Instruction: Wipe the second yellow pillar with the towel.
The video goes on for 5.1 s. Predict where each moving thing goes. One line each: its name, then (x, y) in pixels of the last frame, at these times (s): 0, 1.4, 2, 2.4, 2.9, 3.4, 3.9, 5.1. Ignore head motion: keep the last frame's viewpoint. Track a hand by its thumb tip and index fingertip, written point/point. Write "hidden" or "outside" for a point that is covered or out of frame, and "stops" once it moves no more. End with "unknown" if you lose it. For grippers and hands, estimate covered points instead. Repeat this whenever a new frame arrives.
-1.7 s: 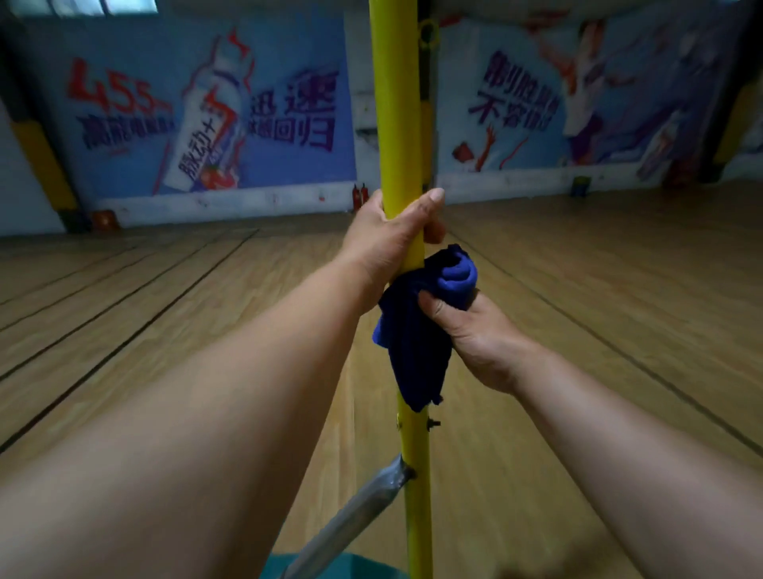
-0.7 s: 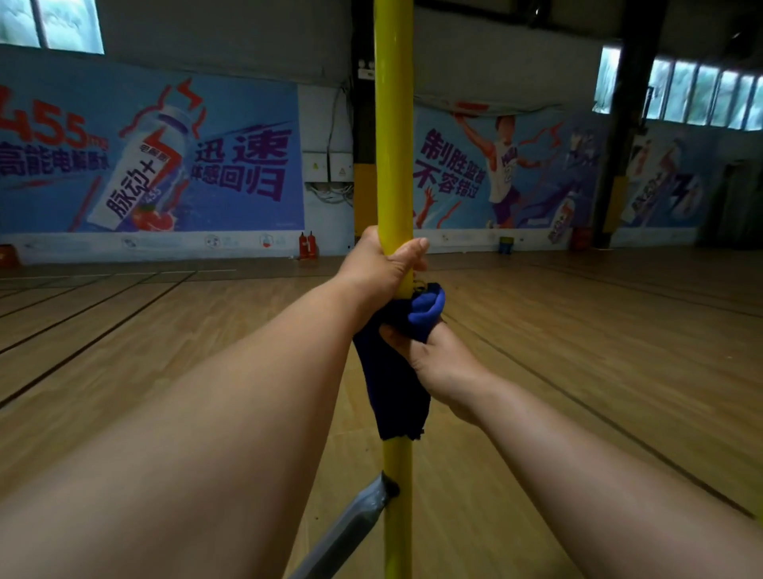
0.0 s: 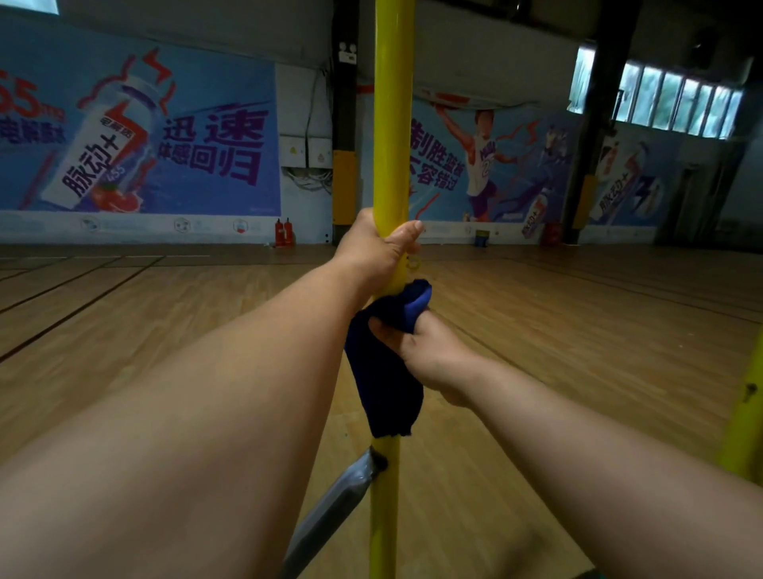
blue towel: (386, 358) (398, 347) (392, 441) (407, 396) (396, 445) (400, 437) (402, 465) (399, 472)
left hand: (420, 217)/(399, 217) (417, 237)/(399, 236) (412, 290)/(396, 278) (411, 299)/(398, 292) (403, 309)/(390, 299) (405, 309)/(394, 304) (411, 311)/(398, 305) (412, 336)/(399, 328)
right hand: (370, 315)/(368, 314) (380, 319)/(375, 308) (377, 412)/(376, 401) (394, 360)/(393, 359) (391, 415)/(386, 415) (392, 405)/(388, 400) (402, 430)/(391, 426) (404, 443)/(383, 440)

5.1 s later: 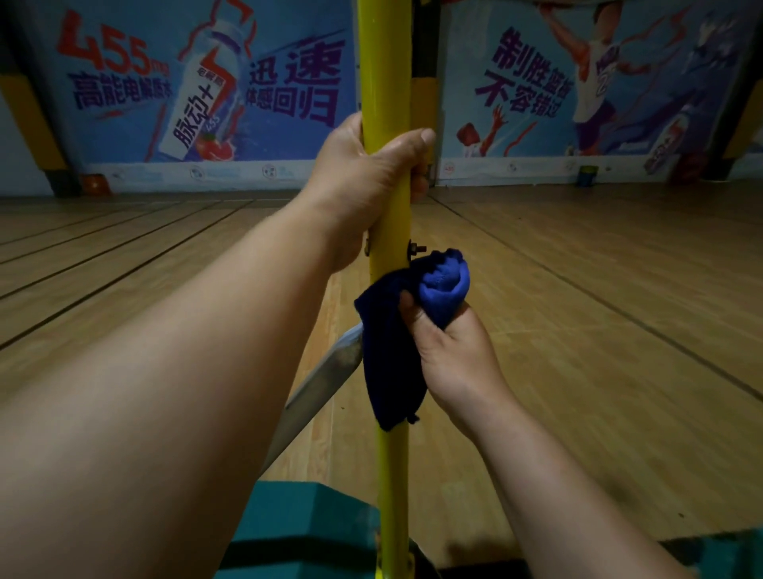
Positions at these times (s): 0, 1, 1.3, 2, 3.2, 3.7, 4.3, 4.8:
blue towel: (399, 334) (399, 377) (384, 404) (396, 390) (396, 457) (405, 432) (398, 458) (394, 451)
left hand: (426, 140)/(409, 132) (351, 317)/(381, 313) (347, 331)/(373, 326) (354, 334)/(372, 323) (352, 396)/(352, 343) (369, 400)/(372, 374) (393, 348)/(408, 350) (399, 363)/(406, 369)
right hand: (405, 292)/(384, 297) (385, 335)/(377, 330) (369, 369)/(365, 365) (360, 365)/(380, 332) (359, 461)/(381, 440) (367, 431)/(377, 433) (362, 442)/(376, 423) (356, 446)/(372, 421)

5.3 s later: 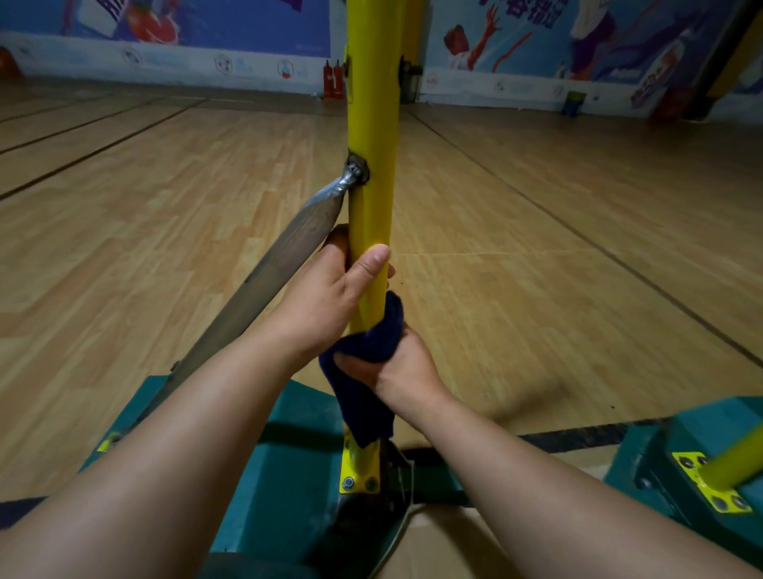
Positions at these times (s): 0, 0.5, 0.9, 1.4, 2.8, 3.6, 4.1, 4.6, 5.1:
blue towel: (364, 364) (363, 387) (360, 409) (360, 374) (361, 423) (359, 422) (359, 447) (363, 468) (359, 459)
left hand: (393, 247)/(381, 251) (394, 305)/(375, 276) (393, 303)/(374, 288) (389, 306)/(368, 301) (390, 336)/(374, 314) (389, 335)/(374, 311) (389, 341)/(372, 324) (389, 342)/(373, 320) (388, 348)/(373, 326)
right hand: (340, 358)/(354, 331) (335, 392)/(356, 364) (339, 407)/(357, 380) (330, 361)/(352, 329) (339, 434)/(358, 404) (329, 422)/(358, 403) (345, 458)/(361, 428) (342, 464)/(368, 438) (332, 447)/(364, 423)

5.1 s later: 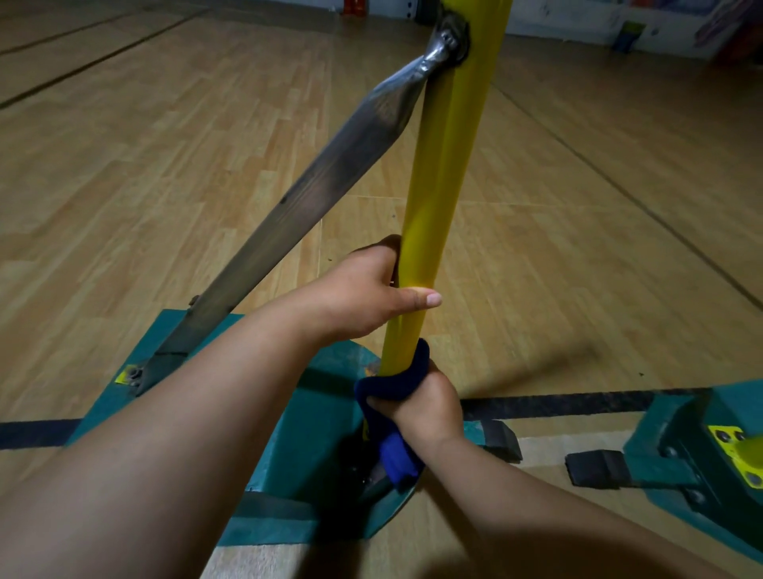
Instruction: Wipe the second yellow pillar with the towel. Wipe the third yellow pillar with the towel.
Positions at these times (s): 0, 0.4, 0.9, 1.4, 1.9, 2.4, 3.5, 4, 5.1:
blue towel: (389, 408) (390, 396) (416, 410) (523, 390) hidden hidden hidden hidden hidden
left hand: (441, 295)/(419, 270) (445, 303)/(428, 279) (424, 299)/(414, 297) (377, 350)/(374, 329) unknown
right hand: (361, 394)/(394, 373) (361, 396)/(392, 367) (416, 410)/(419, 400) (514, 368)/(515, 361) unknown

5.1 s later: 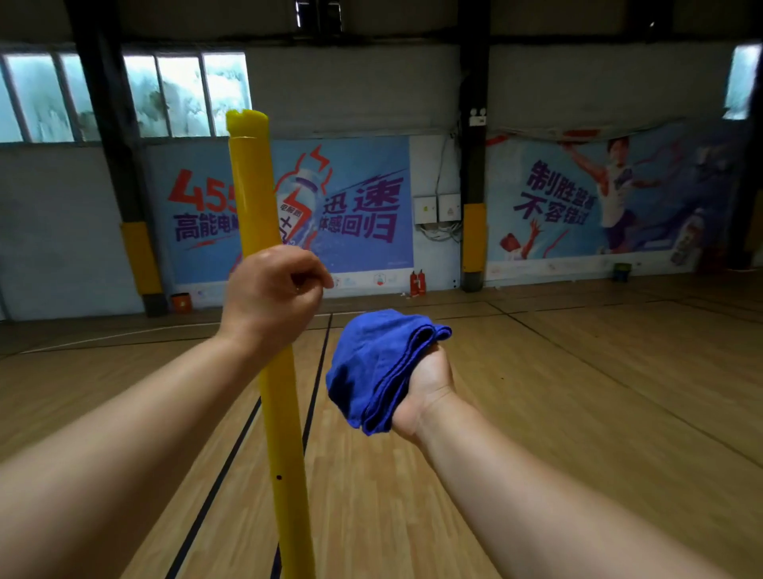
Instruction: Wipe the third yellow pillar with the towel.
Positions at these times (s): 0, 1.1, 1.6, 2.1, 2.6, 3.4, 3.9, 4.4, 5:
blue towel: (377, 367) (259, 241) (258, 276) (267, 236) (256, 276) (261, 286) (257, 360) (262, 330) (251, 355)
left hand: (314, 275)/(332, 282) (260, 131)/(279, 156) (261, 135)/(288, 155) (273, 136)/(288, 163) (254, 132)/(283, 157) (262, 137)/(286, 160) (254, 132)/(285, 159) (290, 174)/(285, 175) (285, 189)/(278, 188)
right hand: (397, 325)/(375, 329) (230, 165)/(262, 191) (216, 230)/(260, 225) (215, 171)/(262, 181) (210, 224)/(255, 224) (222, 235)/(265, 232) (220, 324)/(280, 312) (229, 275)/(278, 265) (215, 311)/(268, 300)

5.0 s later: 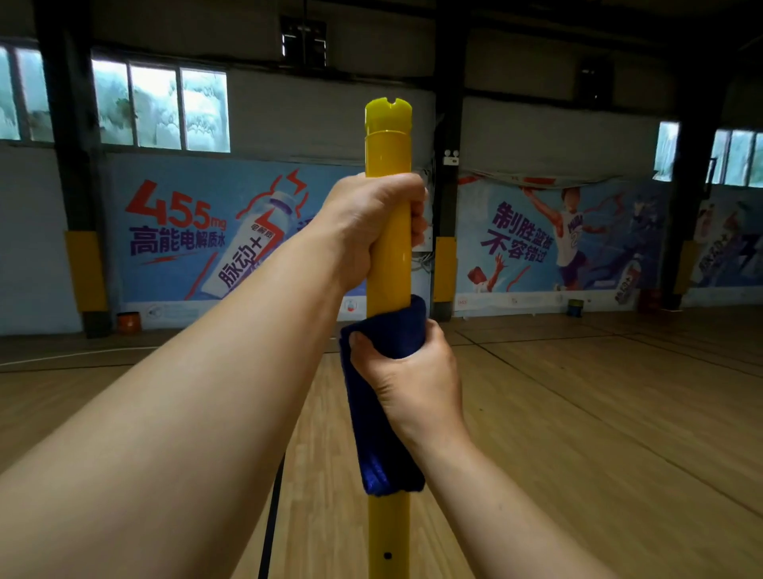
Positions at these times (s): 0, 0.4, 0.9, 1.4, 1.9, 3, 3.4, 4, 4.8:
blue towel: (380, 396) (381, 435) (382, 397) (381, 436) (382, 386) (386, 418) (383, 469) (387, 456) (384, 511)
left hand: (425, 198)/(417, 196) (423, 228)/(420, 227) (427, 257)/(422, 262) (424, 257)/(421, 254) (425, 257)/(421, 254) (428, 302)/(434, 309) (421, 298)/(424, 302) (428, 304)/(424, 307) (421, 306)/(426, 314)
right hand: (349, 340)/(384, 327) (350, 385)/(376, 365) (349, 344)/(379, 322) (352, 383)/(371, 374) (355, 329)/(376, 315) (358, 360)/(380, 339) (360, 419)/(378, 403) (359, 402)/(384, 378) (371, 508)/(383, 440)

